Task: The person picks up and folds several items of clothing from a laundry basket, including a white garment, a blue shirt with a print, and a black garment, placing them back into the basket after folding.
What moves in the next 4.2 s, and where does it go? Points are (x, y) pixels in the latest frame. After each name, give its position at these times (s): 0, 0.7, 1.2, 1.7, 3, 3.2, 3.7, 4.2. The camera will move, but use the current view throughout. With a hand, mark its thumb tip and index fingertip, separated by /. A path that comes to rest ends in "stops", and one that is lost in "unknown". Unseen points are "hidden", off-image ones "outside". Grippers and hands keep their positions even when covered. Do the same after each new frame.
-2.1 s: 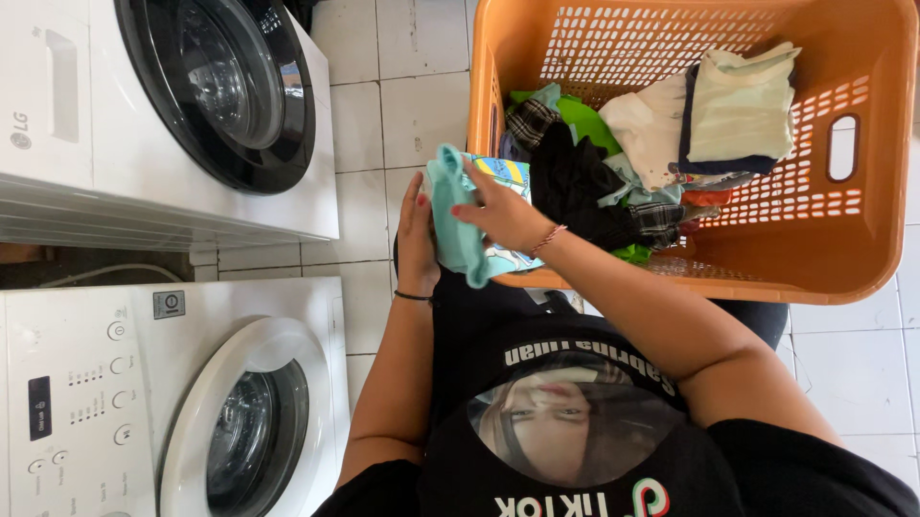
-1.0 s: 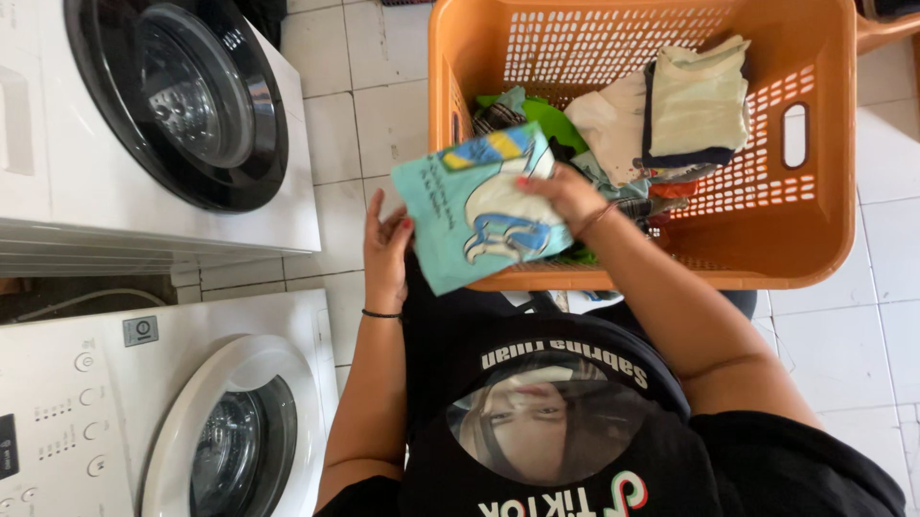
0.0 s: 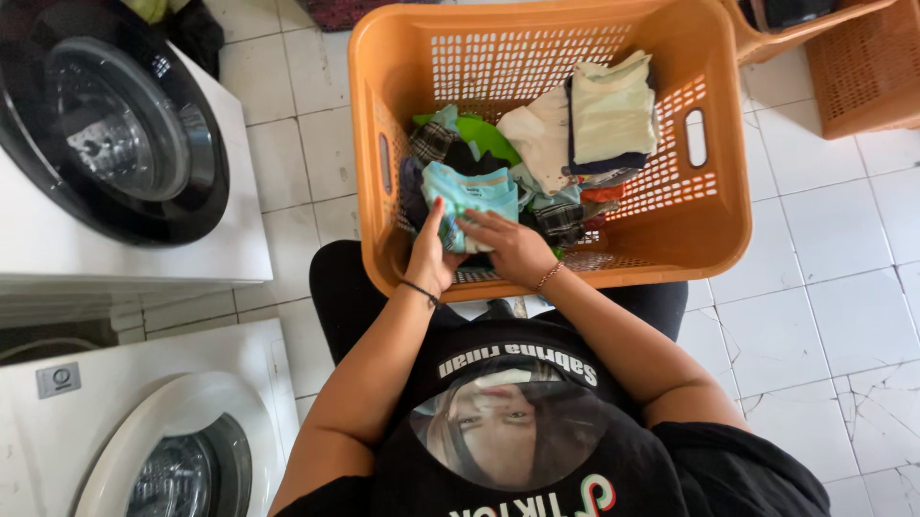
turquoise printed T-shirt: (470, 200) (578, 129) (596, 90) (611, 102) stops
black garment with plaid sleeves and white stripes: (471, 158) (471, 158) (471, 158) (471, 158) (558, 175) (553, 166) (468, 207) (486, 227)
left hand: (441, 211)/(452, 205) (407, 233)/(391, 200) (421, 242)/(404, 201) (436, 254)/(433, 228) (483, 258)/(468, 199) (475, 225)/(478, 204) (446, 203)/(447, 208) (446, 209)/(440, 210)
right hand: (495, 250)/(456, 220) (609, 121)/(589, 86) (573, 166)/(579, 112) (506, 212)/(506, 187) (688, 131)/(613, 113) (685, 124)/(619, 106) (476, 249)/(480, 210) (552, 189)/(545, 191)

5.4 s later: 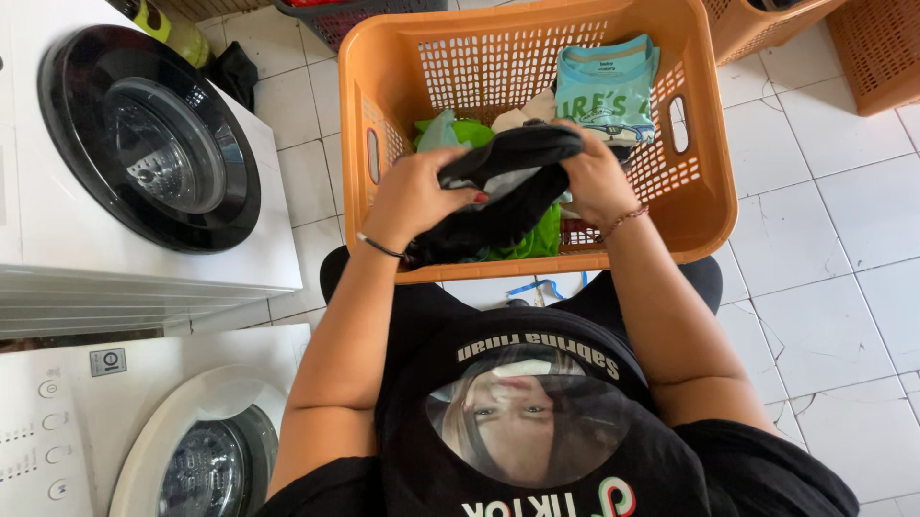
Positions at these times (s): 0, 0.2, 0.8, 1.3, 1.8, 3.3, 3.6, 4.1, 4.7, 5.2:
black garment with plaid sleeves and white stripes: (503, 187) (492, 200) (487, 203) (523, 207) (497, 204) (506, 196) (510, 199) (490, 201) (489, 206) (485, 207)
left hand: (479, 192)/(466, 156) (460, 167)/(456, 154) (449, 163)/(438, 143) (493, 211)/(496, 198) (466, 173)/(469, 188) (496, 220)/(485, 190) (488, 199)/(487, 194) (461, 181)/(458, 189) (478, 193)/(473, 201) (455, 184)/(447, 189)
right hand: (555, 142)/(545, 127) (530, 166)/(521, 155) (528, 203)/(526, 185) (535, 186)/(527, 175) (520, 190)/(533, 165) (545, 180)/(532, 179) (544, 176)/(530, 181) (545, 177)/(553, 177) (508, 222)/(510, 218) (526, 193)/(526, 184)

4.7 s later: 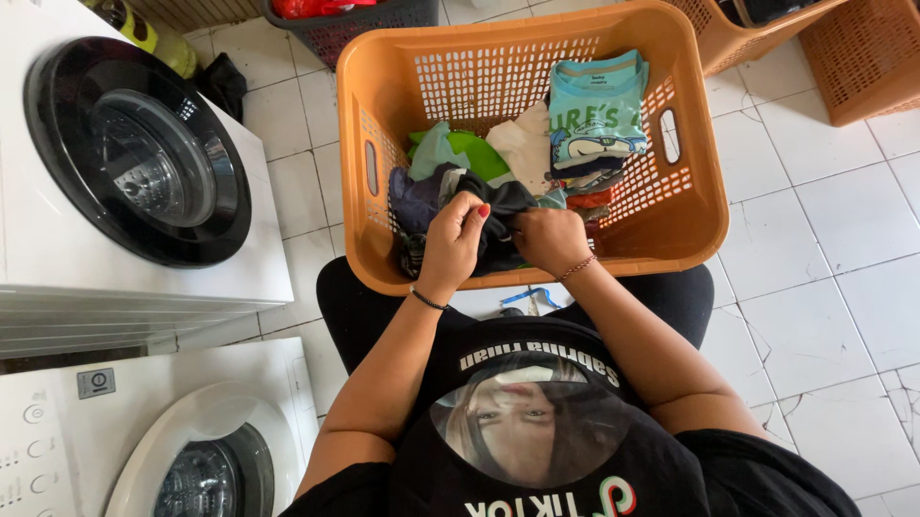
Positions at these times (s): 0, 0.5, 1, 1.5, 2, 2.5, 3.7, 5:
left hand: (486, 206)/(482, 214) (464, 198)/(455, 202) (478, 216)/(482, 229) (444, 204)/(454, 209) (470, 210)/(481, 218) (481, 217)/(486, 216) (494, 252)/(491, 211) (498, 228)/(502, 230)
right hand: (514, 234)/(516, 230) (533, 206)/(533, 197) (492, 243)/(498, 233) (504, 234)/(500, 222) (505, 229)/(505, 214) (517, 217)/(527, 206) (521, 223)/(532, 217) (522, 228)/(518, 203)

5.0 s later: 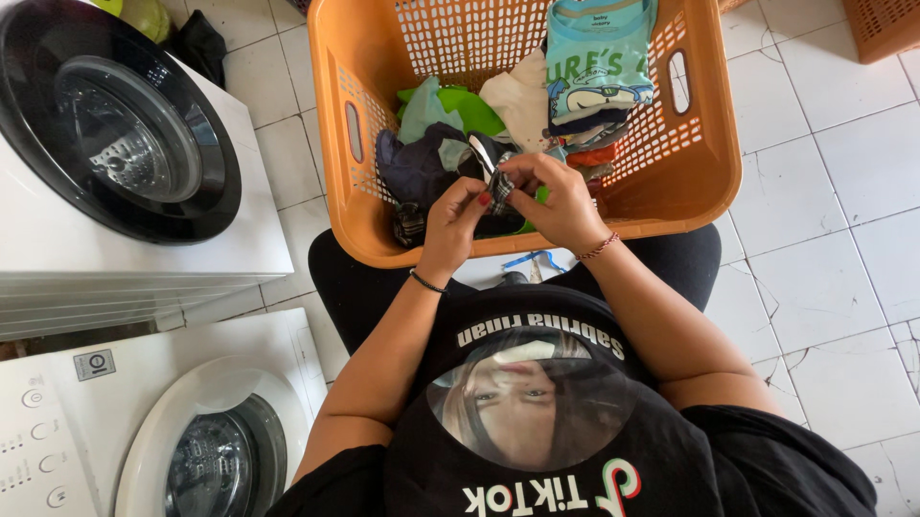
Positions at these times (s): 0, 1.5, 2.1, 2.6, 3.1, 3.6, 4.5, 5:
black garment with plaid sleeves and white stripes: (493, 190) (494, 187) (491, 186) (492, 187) (512, 176) (506, 183) (542, 184) (549, 195)
left hand: (487, 195)/(492, 198) (470, 186)/(475, 191) (469, 186)/(472, 188) (472, 188)/(475, 188) (491, 206)/(467, 154) (442, 178)/(449, 160) (489, 209)/(495, 175) (513, 199)/(514, 183)
right hand: (513, 196)/(508, 168) (529, 182)/(533, 172) (518, 206)/(524, 198) (515, 219)/(526, 195) (623, 147)/(622, 154) (680, 112)/(680, 115) (619, 136)/(626, 143) (590, 154)/(601, 156)

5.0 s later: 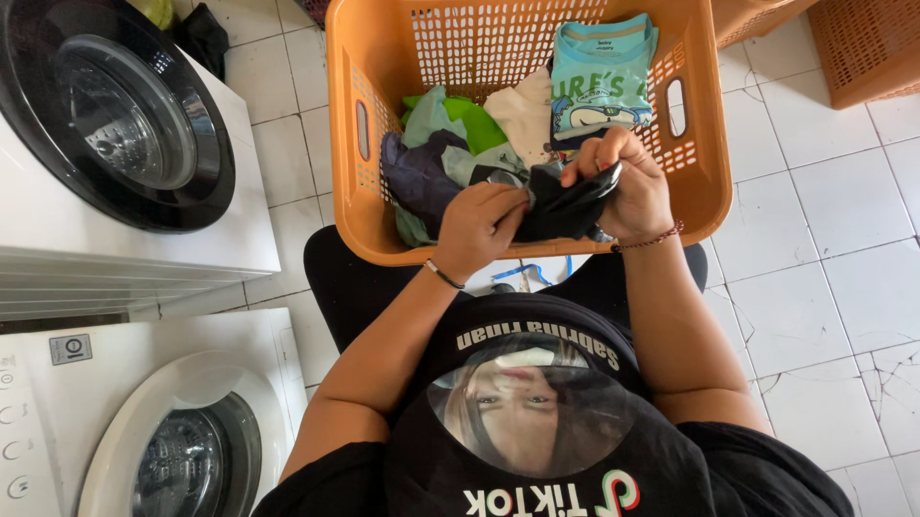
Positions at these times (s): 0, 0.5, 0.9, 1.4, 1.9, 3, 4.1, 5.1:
black garment with plaid sleeves and white stripes: (558, 204) (539, 199) (489, 170) (460, 173) (501, 196) (487, 187) (483, 200) (500, 198)
left hand: (521, 207)/(524, 191) (515, 189)/(505, 178) (474, 150)/(470, 145) (426, 145)/(423, 129) (511, 195)/(494, 176) (475, 163)/(472, 171) (474, 182)/(465, 159) (477, 182)/(480, 192)
right hand: (599, 167)/(610, 169) (586, 141)/(588, 133) (527, 203)/(545, 155) (504, 224)/(518, 190) (523, 186)/(519, 179) (495, 234)/(505, 203) (518, 212)/(516, 200) (534, 186)/(539, 173)

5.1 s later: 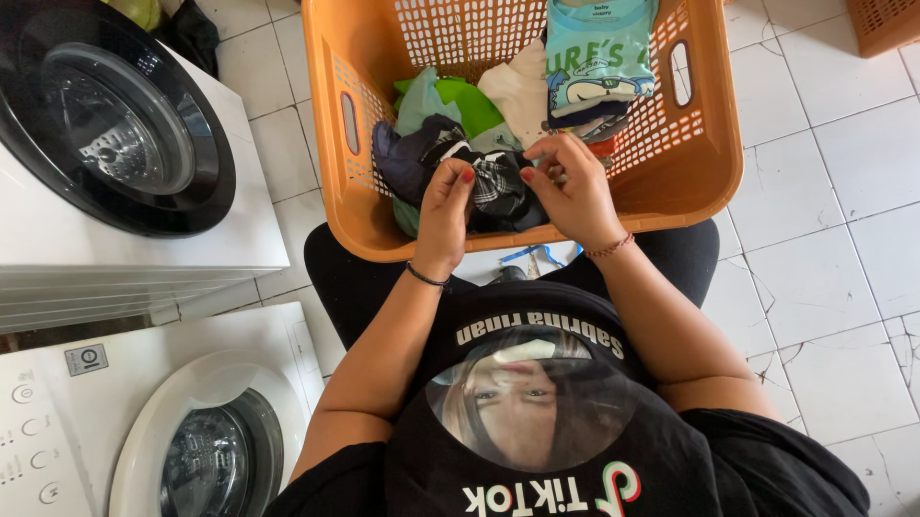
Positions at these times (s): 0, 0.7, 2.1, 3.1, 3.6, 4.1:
black garment with plaid sleeves and white stripes: (493, 187) (475, 180) (477, 182) (477, 179) (480, 184) (500, 191)
left hand: (469, 171)/(473, 181) (486, 187)/(488, 196) (442, 171)/(435, 154) (489, 202)/(477, 176) (473, 190)/(474, 182) (455, 183)/(454, 152)
right hand: (527, 173)/(532, 159) (524, 207)/(524, 200) (520, 208)/(525, 192) (510, 196)/(523, 192) (525, 181)/(518, 180) (612, 162)/(603, 164)

